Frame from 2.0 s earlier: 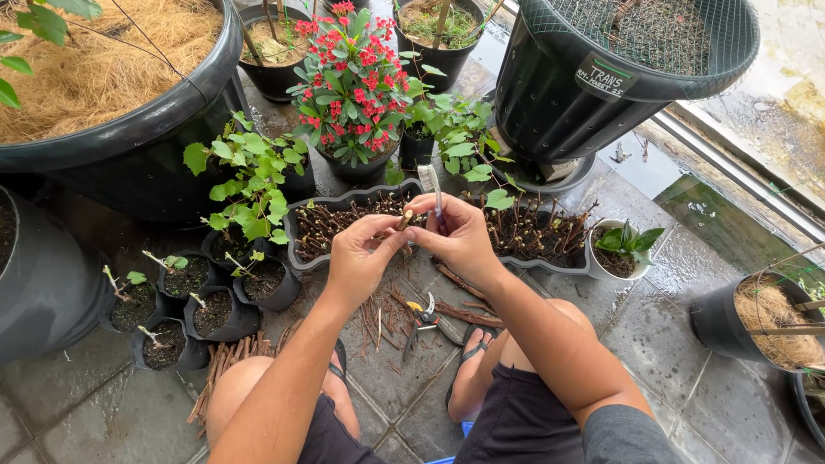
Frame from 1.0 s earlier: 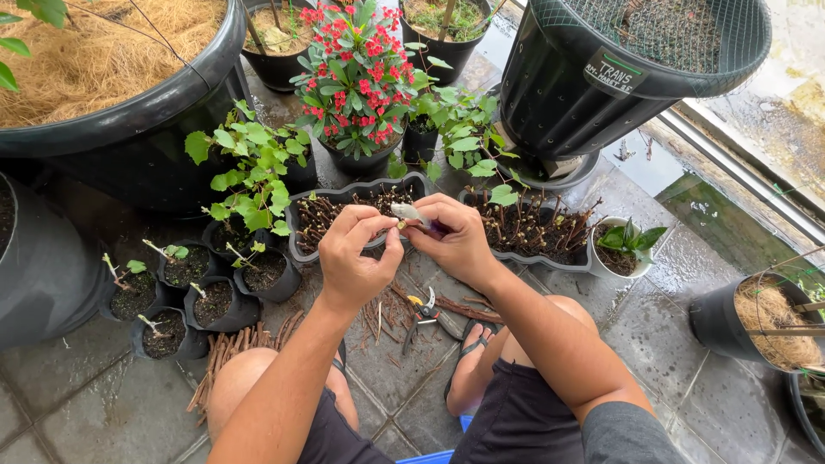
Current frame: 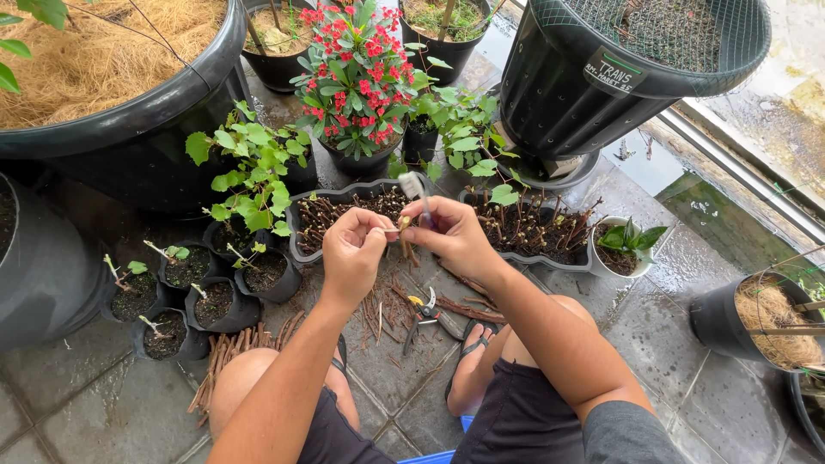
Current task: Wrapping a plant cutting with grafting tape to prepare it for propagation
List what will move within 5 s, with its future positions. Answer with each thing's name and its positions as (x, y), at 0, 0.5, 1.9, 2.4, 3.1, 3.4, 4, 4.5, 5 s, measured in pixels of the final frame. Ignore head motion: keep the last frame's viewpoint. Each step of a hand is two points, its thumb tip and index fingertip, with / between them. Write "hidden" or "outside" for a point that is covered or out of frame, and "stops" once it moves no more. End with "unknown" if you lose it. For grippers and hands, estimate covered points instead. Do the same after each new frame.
woody plant cutting: (407, 240) (440, 221) (391, 235) (399, 234) (429, 222) (431, 217) (383, 218) stops
toothbrush with purple grip: (423, 204) (475, 161) (416, 230) (415, 228) (472, 170) (478, 163) (426, 181) (412, 195) (431, 176)
left hand: (381, 230)/(384, 232) (381, 227)/(379, 229) (392, 233)/(390, 236) (391, 232)/(390, 233) (377, 238)/(387, 248) (412, 229)/(420, 214) (379, 214)/(394, 199) stops
right hand: (403, 235)/(407, 218) (444, 194)/(446, 174) (403, 229)/(402, 226) (403, 230)/(404, 224) (432, 205)/(439, 185) (441, 196)/(446, 179) (440, 193)/(435, 185) (423, 204)/(419, 195) (442, 185)/(437, 178)

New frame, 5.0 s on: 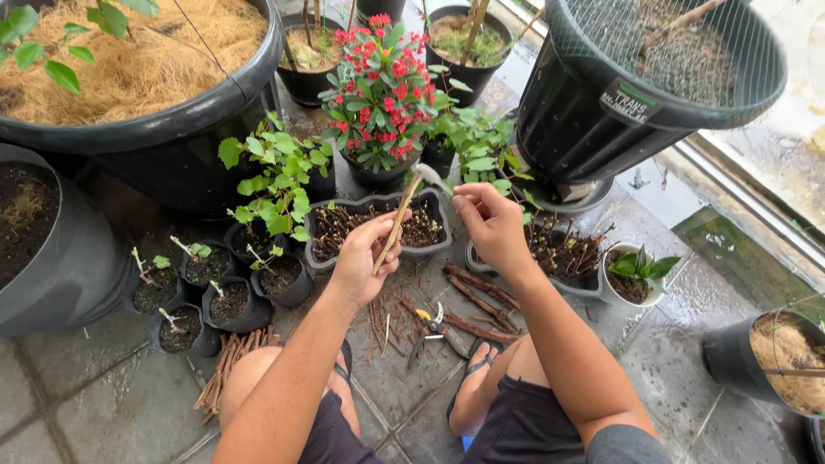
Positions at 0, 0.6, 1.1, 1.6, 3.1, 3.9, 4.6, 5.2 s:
woody plant cutting: (397, 222) (393, 227) (389, 216) (390, 214) (400, 213) (420, 225) (428, 223) (383, 207)
toothbrush with purple grip: (447, 189) (441, 194) (420, 220) (429, 207) (428, 207) (481, 179) (462, 184) (401, 251)
left hand: (391, 224)/(408, 211) (390, 222)/(403, 204) (355, 198)/(395, 198) (376, 204)/(397, 201) (389, 214)/(403, 204) (405, 227)/(420, 218) (420, 232)/(431, 226) (353, 201)/(391, 203)
right hand: (457, 199)/(453, 192) (450, 206)/(444, 197) (428, 228)/(424, 221) (437, 215)/(433, 208) (409, 237)/(414, 228) (461, 201)/(461, 206) (458, 201)/(455, 191) (407, 261)/(401, 251)

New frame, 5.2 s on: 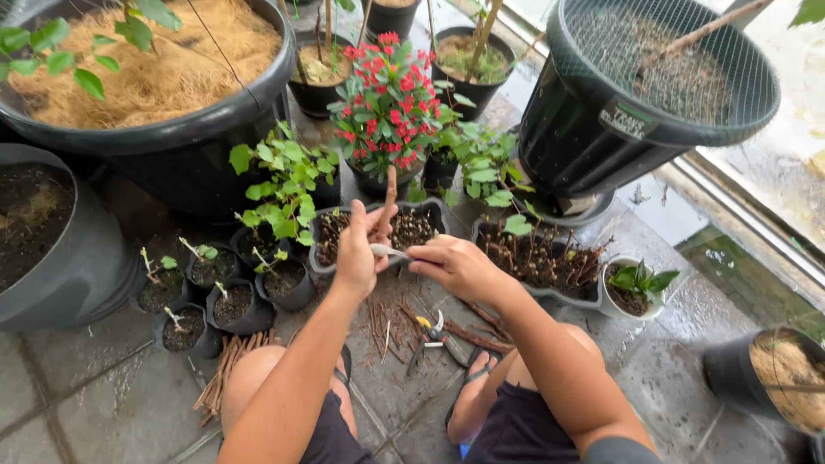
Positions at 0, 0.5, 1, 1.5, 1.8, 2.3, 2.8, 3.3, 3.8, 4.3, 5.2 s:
woody plant cutting: (388, 213) (393, 217) (431, 253) (442, 285) (419, 271) (393, 244) (400, 250) (395, 244) (387, 247) (381, 254) (409, 279)
toothbrush with purple grip: (405, 255) (416, 243) (461, 232) (474, 228) (467, 231) (478, 209) (448, 272) (437, 294) (426, 320) (430, 349) (488, 217)
left hand: (360, 205)/(396, 209) (360, 213)/(401, 223) (420, 259)/(439, 264) (399, 298)/(397, 273) (419, 299)/(426, 275) (384, 255)/(396, 237) (393, 247)/(406, 225) (371, 234)/(404, 221) (380, 240)/(397, 222) (375, 241)/(397, 232) (399, 275)/(409, 260)
right hand: (411, 265)/(405, 255) (422, 255)/(416, 244) (454, 213)/(445, 220) (451, 239)/(462, 257) (454, 243)/(457, 234) (480, 217)/(482, 214) (455, 282)/(450, 279) (444, 302)/(440, 302) (437, 328)/(433, 326) (443, 356)/(437, 353) (483, 226)/(485, 214)

